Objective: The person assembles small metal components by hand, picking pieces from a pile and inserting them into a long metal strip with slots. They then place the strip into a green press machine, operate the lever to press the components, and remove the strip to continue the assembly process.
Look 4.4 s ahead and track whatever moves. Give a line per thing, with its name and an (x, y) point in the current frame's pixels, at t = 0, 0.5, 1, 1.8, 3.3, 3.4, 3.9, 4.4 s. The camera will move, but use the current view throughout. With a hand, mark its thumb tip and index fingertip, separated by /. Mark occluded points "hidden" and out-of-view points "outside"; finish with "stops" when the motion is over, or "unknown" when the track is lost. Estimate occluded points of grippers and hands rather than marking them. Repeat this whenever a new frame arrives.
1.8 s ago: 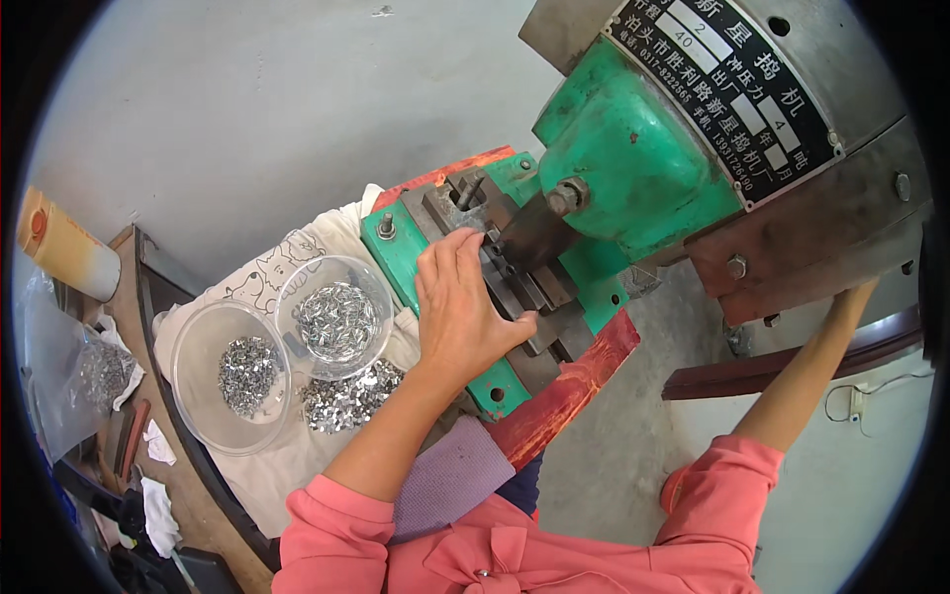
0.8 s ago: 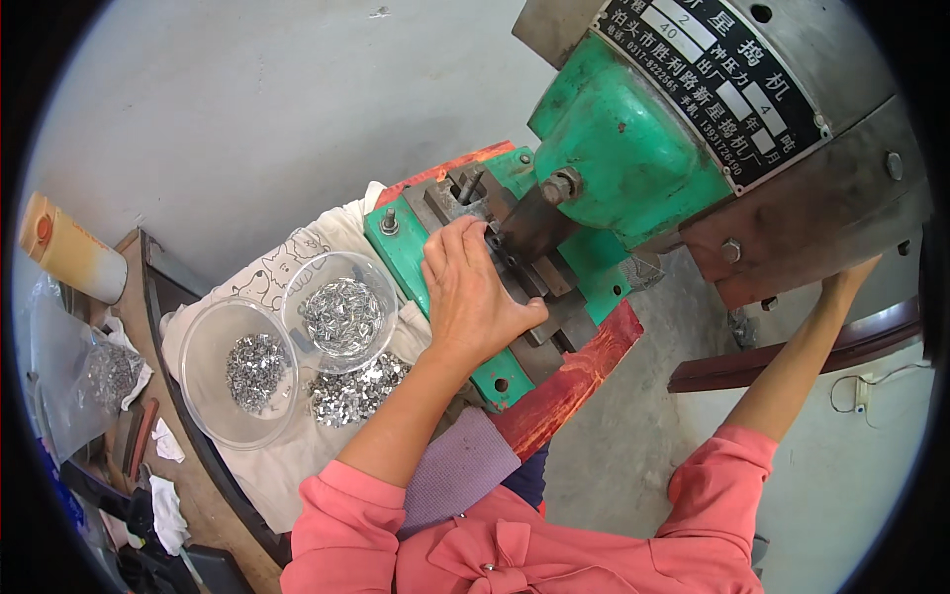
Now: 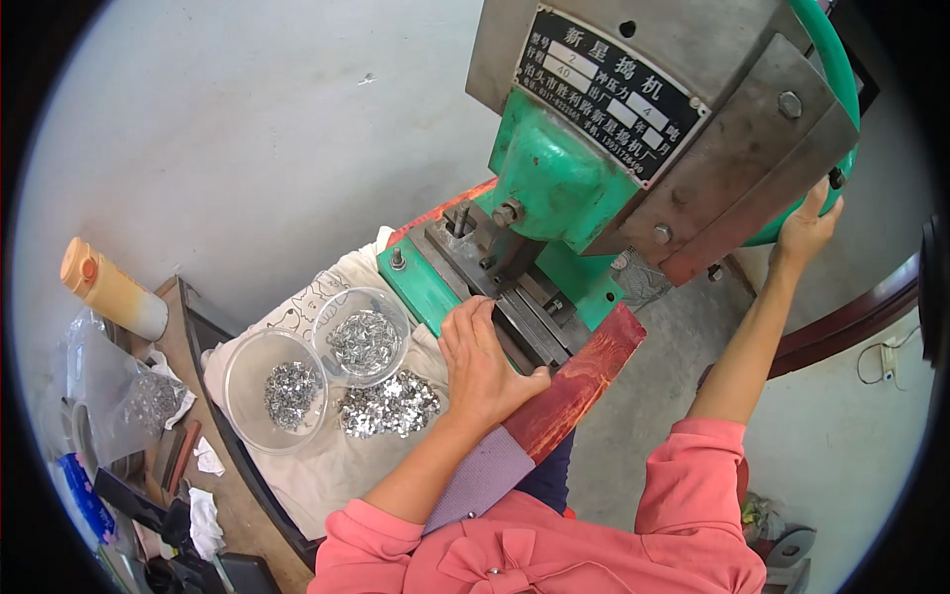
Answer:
slotted metal strip: (512, 343) (539, 333) (564, 323) (568, 326) (266, 357) (265, 354) (408, 497) (420, 505)
plain flat metal bar: hidden hidden (572, 315) (571, 331) (325, 375) (373, 408) (500, 441) (492, 429)
green press handwheel: (831, 171) (767, 217) stops
left hand: (534, 367)/(487, 299) (546, 372)/(520, 296) (545, 361)/(531, 292) (537, 349)/(539, 305) (267, 385)/(257, 354) (271, 382)/(260, 355) (393, 510)/(414, 504) (405, 528)/(389, 511)
right hand: (820, 168)/(819, 174) (687, 260)/(697, 251) (575, 287)/(570, 296) (584, 359)/(591, 357) (343, 364)/(333, 340) (394, 390)/(386, 377) (521, 428)/(524, 428) (455, 466)/(456, 457)

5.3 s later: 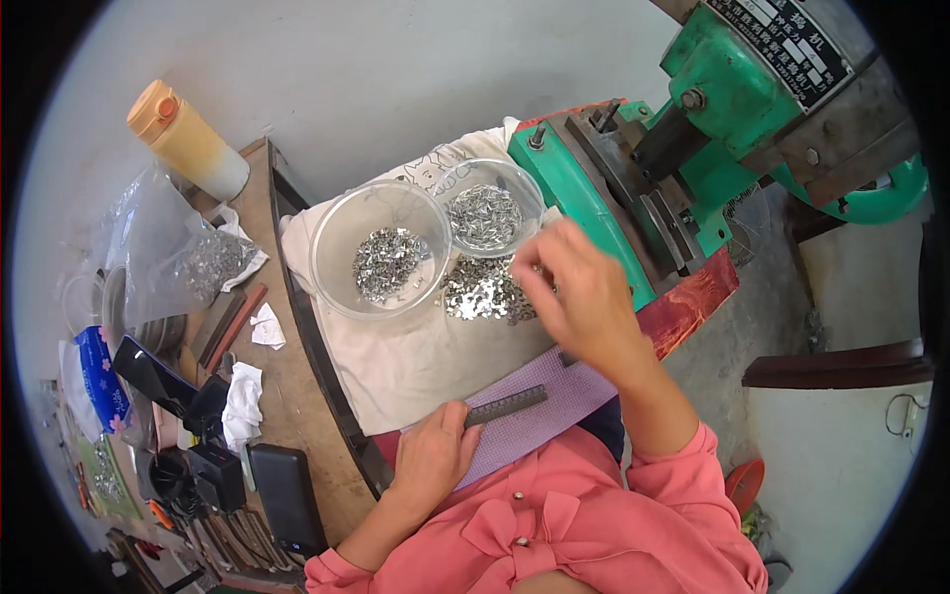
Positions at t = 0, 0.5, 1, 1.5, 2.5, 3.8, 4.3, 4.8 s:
left hand: (478, 427)/(462, 411) (466, 392)/(462, 354) (452, 398)/(462, 373) (458, 369)/(456, 355) (451, 384)/(453, 370) (480, 422)/(477, 411) stops
right hand: (514, 272)/(523, 266) (491, 329)/(478, 294) (525, 420)/(514, 388) (540, 391)/(531, 370) (494, 358)/(495, 350) (486, 367)/(488, 358) (516, 387)/(515, 373) (500, 363)/(497, 354)

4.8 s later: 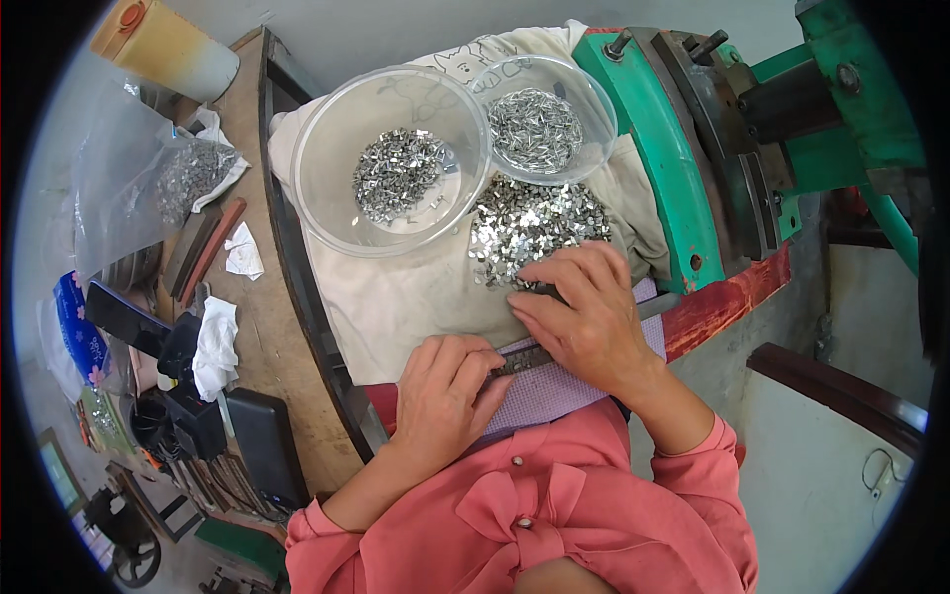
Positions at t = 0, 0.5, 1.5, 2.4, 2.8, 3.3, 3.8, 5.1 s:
slotted metal strip: (522, 359) (527, 355) (529, 358) (536, 356) (541, 353) (536, 355) stops
left hand: (499, 381)/(495, 364) (506, 377)/(504, 366) (501, 377)/(504, 365) (506, 374)/(504, 359) (518, 377)/(517, 362) (519, 377)/(517, 356) (506, 379)/(502, 362) (515, 380)/(513, 356)
right hand: (529, 315)/(528, 304) (543, 370)/(544, 357) (507, 301)/(512, 294) (528, 300)/(533, 292) (529, 316)/(525, 313) (554, 346)/(566, 332) (544, 315)/(546, 301) (562, 353)/(568, 341)

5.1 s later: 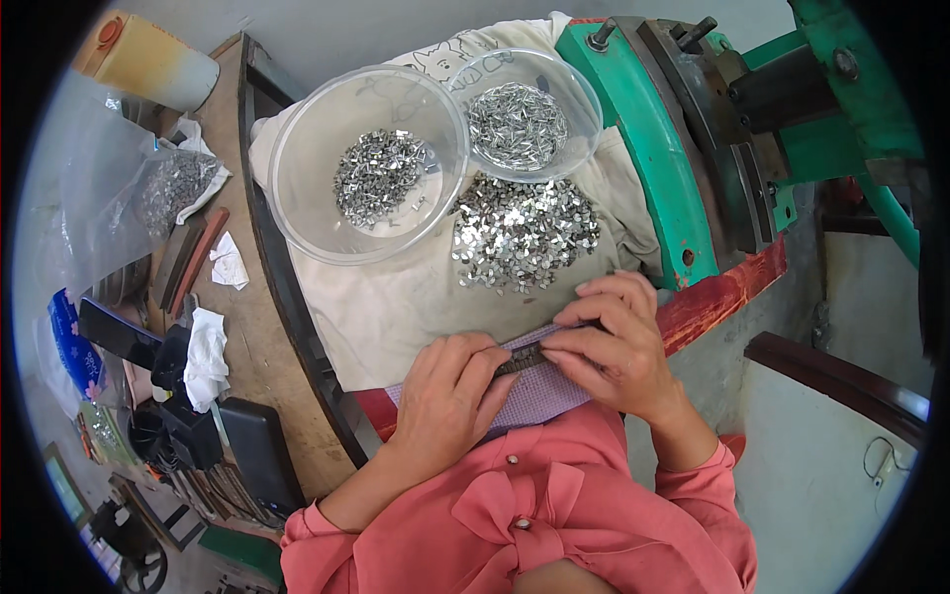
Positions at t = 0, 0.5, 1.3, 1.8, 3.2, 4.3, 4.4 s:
left hand: (506, 381)/(502, 357) (515, 378)/(512, 355) (498, 377)/(496, 361) (502, 376)/(500, 362) (522, 371)/(519, 352) (502, 366)/(505, 358) (497, 362)/(500, 355)
right hand: (554, 353)/(559, 341) (511, 304)/(512, 294) (552, 362)/(554, 351) (534, 313)/(535, 300) (537, 311)/(540, 302) (532, 322)/(531, 311) (532, 321)/(530, 309)

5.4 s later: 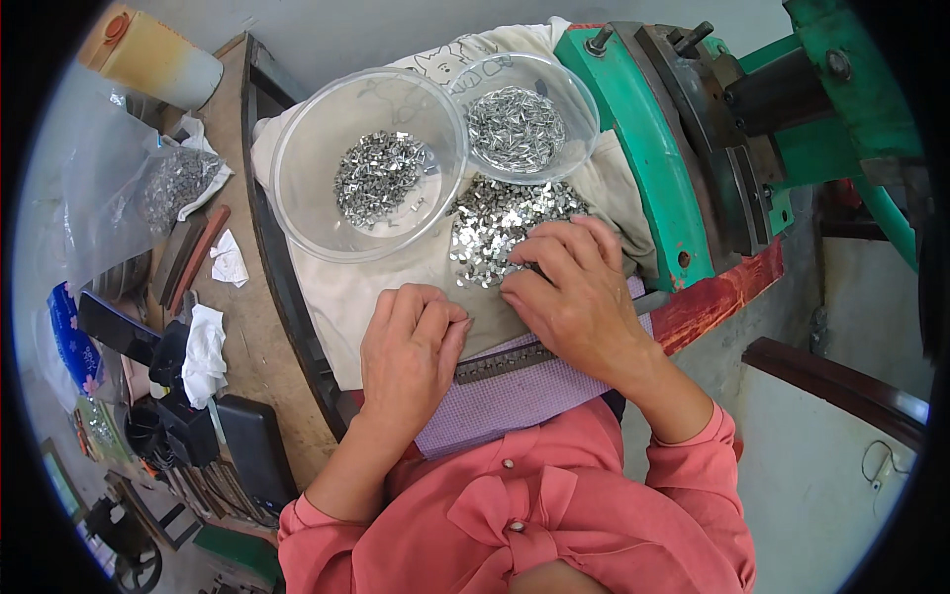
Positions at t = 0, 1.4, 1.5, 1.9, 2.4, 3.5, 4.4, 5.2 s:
left hand: (458, 330)/(455, 318) (470, 389)/(457, 367) (469, 390)/(457, 369) (472, 382)/(471, 370) (472, 379)/(473, 370) (470, 383)/(469, 371) stops
right hand: (516, 299)/(518, 289) (519, 301)/(524, 290) (516, 299)/(521, 289) (520, 306)/(524, 294) (562, 344)/(564, 335) (524, 310)/(527, 302) (529, 375)/(529, 365) (501, 329)/(498, 321)

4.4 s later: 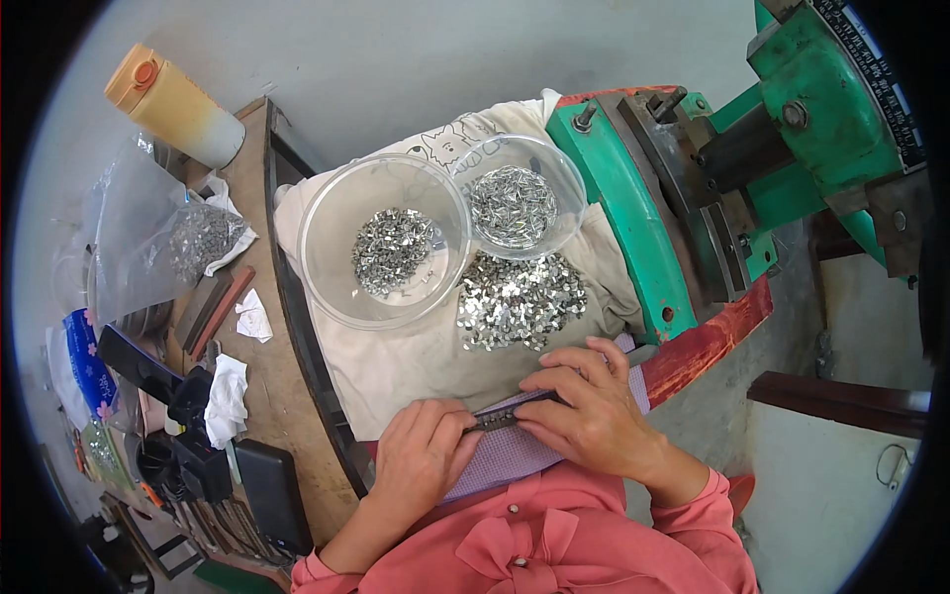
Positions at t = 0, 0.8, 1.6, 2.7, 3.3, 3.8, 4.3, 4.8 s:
slotted metal strip: (500, 417) (500, 418) (477, 424) (489, 416) (496, 417) (508, 415) (524, 409) (513, 416)
left hand: (474, 437)/(467, 423) (472, 433)/(472, 427) (467, 439)/(459, 424) (475, 433)/(471, 422) (478, 436)/(472, 420) (495, 434)/(488, 420) (498, 427)/(493, 419) (499, 439)/(489, 407)
right hand: (530, 426)/(530, 417) (504, 386)/(501, 379) (499, 428)/(502, 420) (507, 426)/(503, 422) (530, 420)/(527, 417) (538, 411)/(534, 403) (564, 407)/(562, 399) (555, 419)/(550, 408)

